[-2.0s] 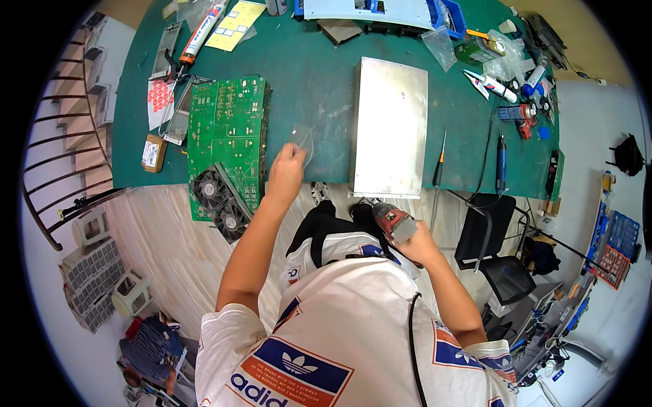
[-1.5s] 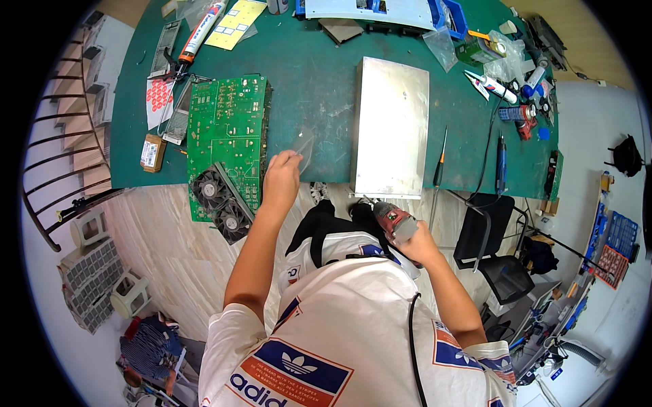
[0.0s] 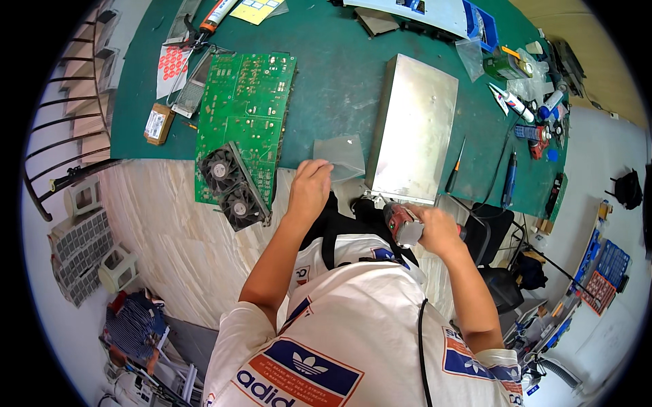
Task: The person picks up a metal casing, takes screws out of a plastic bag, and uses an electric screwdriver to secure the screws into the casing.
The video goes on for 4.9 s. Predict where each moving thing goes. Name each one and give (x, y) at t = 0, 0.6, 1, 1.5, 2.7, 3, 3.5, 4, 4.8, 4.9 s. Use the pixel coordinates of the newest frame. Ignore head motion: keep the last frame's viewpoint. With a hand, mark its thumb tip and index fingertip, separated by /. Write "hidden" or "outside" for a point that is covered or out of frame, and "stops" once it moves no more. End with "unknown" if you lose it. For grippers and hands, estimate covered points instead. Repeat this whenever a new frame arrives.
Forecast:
red cordless electric screwdriver: (404, 224) (406, 217) (407, 218) (409, 216) (420, 221) (454, 227) (489, 219) (470, 116) (462, 106) (465, 106)
small clear plastic screw bag: (339, 157) (340, 165) (338, 165) (339, 167) (350, 162) (333, 137) (338, 126) (341, 151) (345, 139) (343, 139)
left hand: (326, 177)/(331, 167) (332, 182)/(335, 172) (335, 183)/(338, 172) (338, 184)/(340, 172) (351, 189)/(354, 180) (329, 157)/(330, 148) (327, 144)/(329, 133) (330, 178)/(331, 165) (334, 165)/(334, 152) (332, 165)/(333, 151)
right hand: (420, 231)/(407, 206) (424, 225)/(410, 201) (418, 229)/(411, 205) (413, 233)/(412, 210) (403, 242)/(408, 222) (432, 245)/(438, 226) (471, 224)/(480, 210) (458, 127)/(461, 121) (465, 124)/(466, 109) (471, 123)/(470, 107)

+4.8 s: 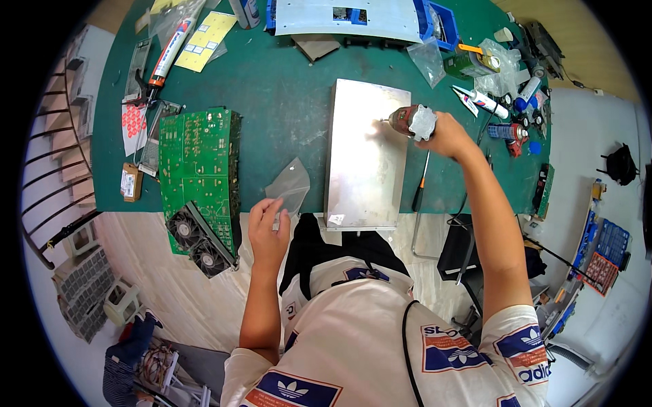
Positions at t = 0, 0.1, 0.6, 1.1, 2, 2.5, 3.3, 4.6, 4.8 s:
red cordless electric screwdriver: (415, 123) (418, 123) (416, 113) (416, 114) (437, 134) (388, 222) (456, 246) (459, 140) (457, 137)
small clear plastic screw bag: (289, 185) (287, 185) (284, 183) (284, 184) (284, 186) (296, 176) (276, 168) (273, 117) (273, 117)
left hand: (282, 212)/(279, 200) (280, 212)/(277, 200) (278, 210)/(275, 198) (278, 210)/(274, 198) (283, 208)/(277, 197) (309, 206)/(301, 192) (273, 192)/(271, 180) (318, 255)/(313, 251) (325, 256)/(322, 251)
right hand: (418, 143)/(420, 125) (426, 141)/(425, 122) (426, 134)/(422, 116) (415, 137)/(419, 123) (426, 154)/(426, 135) (382, 240)/(377, 209) (433, 251)/(436, 233) (450, 142)/(449, 152) (446, 146)/(456, 160)

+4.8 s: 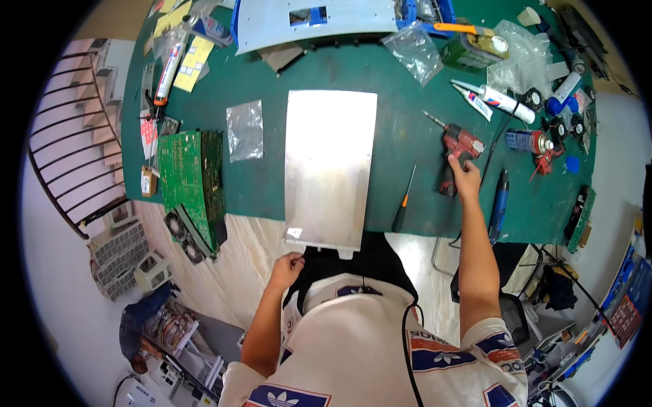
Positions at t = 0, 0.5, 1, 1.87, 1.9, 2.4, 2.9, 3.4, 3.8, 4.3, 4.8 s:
red cordless electric screwdriver: (459, 147) (457, 150) (457, 150) (457, 150) (457, 150) (457, 150) (457, 150) (457, 150) (457, 150) (454, 145) (548, 189)
silver metal casing: (330, 169) (330, 169) (330, 169) (330, 172) (330, 171) (332, 178) (362, 188) (388, 191) (387, 189) (386, 182) (386, 182)
left hand: (301, 261)/(300, 256) (287, 247)/(284, 235) (286, 227)/(291, 220) (300, 220)/(306, 214) (300, 220)/(306, 214) (296, 240)/(297, 229) (337, 267)/(330, 256) (359, 276)/(346, 267) (359, 278)/(349, 263) (339, 282)/(331, 270) (278, 225)/(273, 219)
right hand: (450, 156)/(462, 174) (424, 213)/(427, 209) (363, 242)/(355, 235) (357, 224)/(353, 216) (357, 224)/(353, 216) (367, 232)/(350, 220) (386, 228)/(362, 221) (380, 227)/(359, 224) (384, 231)/(369, 243) (429, 159)/(451, 165) (501, 198)/(519, 182)

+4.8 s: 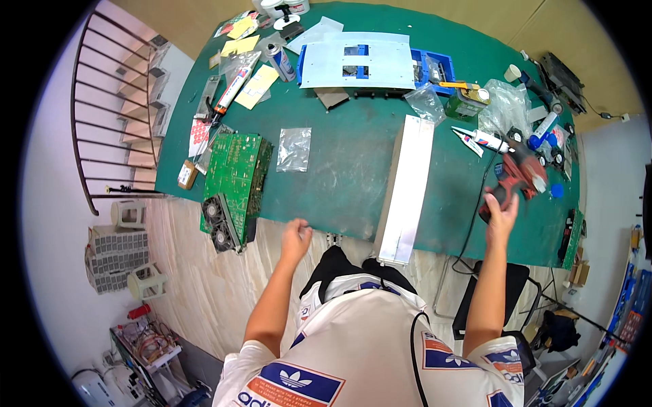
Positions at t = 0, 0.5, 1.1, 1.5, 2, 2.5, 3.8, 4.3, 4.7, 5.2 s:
red cordless electric screwdriver: (520, 173) (499, 285) (428, 294) (421, 287) (405, 283) (406, 275) (418, 278) (385, 272) (404, 264) (436, 240)
small clear plastic screw bag: (294, 150) (294, 150) (320, 185) (333, 207) (347, 224) (345, 227) (353, 228) (357, 226) (347, 226) (331, 214)
left hand: (309, 231)/(305, 225) (283, 183)/(290, 173) (305, 198)/(310, 193) (319, 221)/(326, 216) (331, 228)/(337, 222) (331, 234)/(336, 228) (345, 240)/(349, 233) (351, 248)/(352, 236) (341, 241)/(342, 233) (324, 231)/(326, 222)
right hand: (490, 193)/(502, 183) (479, 280)/(518, 253) (415, 311)/(429, 295) (412, 304)/(426, 286) (422, 299)/(424, 275) (431, 288)/(425, 264) (423, 301)/(428, 284) (388, 296)/(400, 272) (400, 290)/(413, 262) (434, 260)/(441, 240)

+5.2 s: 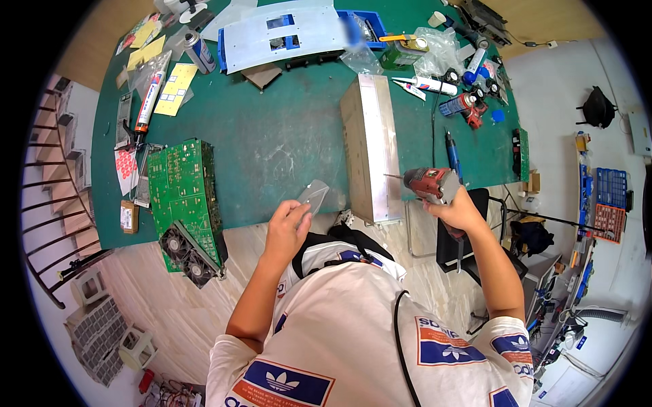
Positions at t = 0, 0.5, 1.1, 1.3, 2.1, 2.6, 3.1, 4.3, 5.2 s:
red cordless electric screwdriver: (433, 187) (432, 185) (430, 186) (425, 179) (418, 169) (422, 170) (430, 174) (435, 128) (419, 109)
right hand: (427, 207)/(427, 187) (428, 204)/(428, 182) (428, 205)/(428, 184) (437, 194)/(433, 179) (435, 176)/(418, 161) (431, 188)/(428, 171) (432, 198)/(429, 177) (428, 150)/(427, 135) (427, 133)/(422, 116)

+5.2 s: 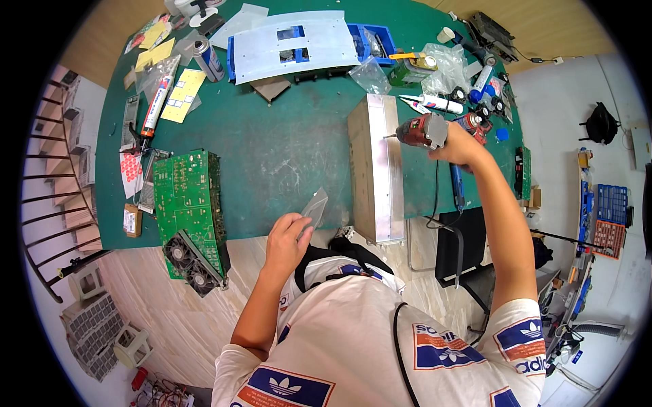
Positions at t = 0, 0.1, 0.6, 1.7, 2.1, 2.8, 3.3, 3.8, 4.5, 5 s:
red cordless electric screwdriver: (425, 132) (424, 131) (422, 126) (416, 122) (423, 124) (412, 196) (436, 127) (425, 101) (409, 74) (412, 76)
small clear plastic screw bag: (315, 208) (314, 208) (305, 209) (314, 207) (319, 204) (341, 185) (316, 199) (305, 206) (303, 204) hidden
left hand: (310, 230)/(308, 220) (310, 230)/(308, 220) (303, 232)/(300, 223) (310, 227)/(309, 221) (317, 223)/(315, 217) (340, 210)/(334, 199) (313, 218)/(310, 211) (303, 227)/(300, 218) (301, 224)/(299, 216) unknown
right hand: (432, 156)/(428, 138) (438, 150)/(431, 128) (440, 131)/(425, 112) (433, 141)/(420, 122) (430, 148)/(428, 136) (416, 226)/(405, 195) (430, 152)/(424, 129) (420, 121)/(420, 107) (423, 97)/(414, 86) (421, 100)/(414, 89)

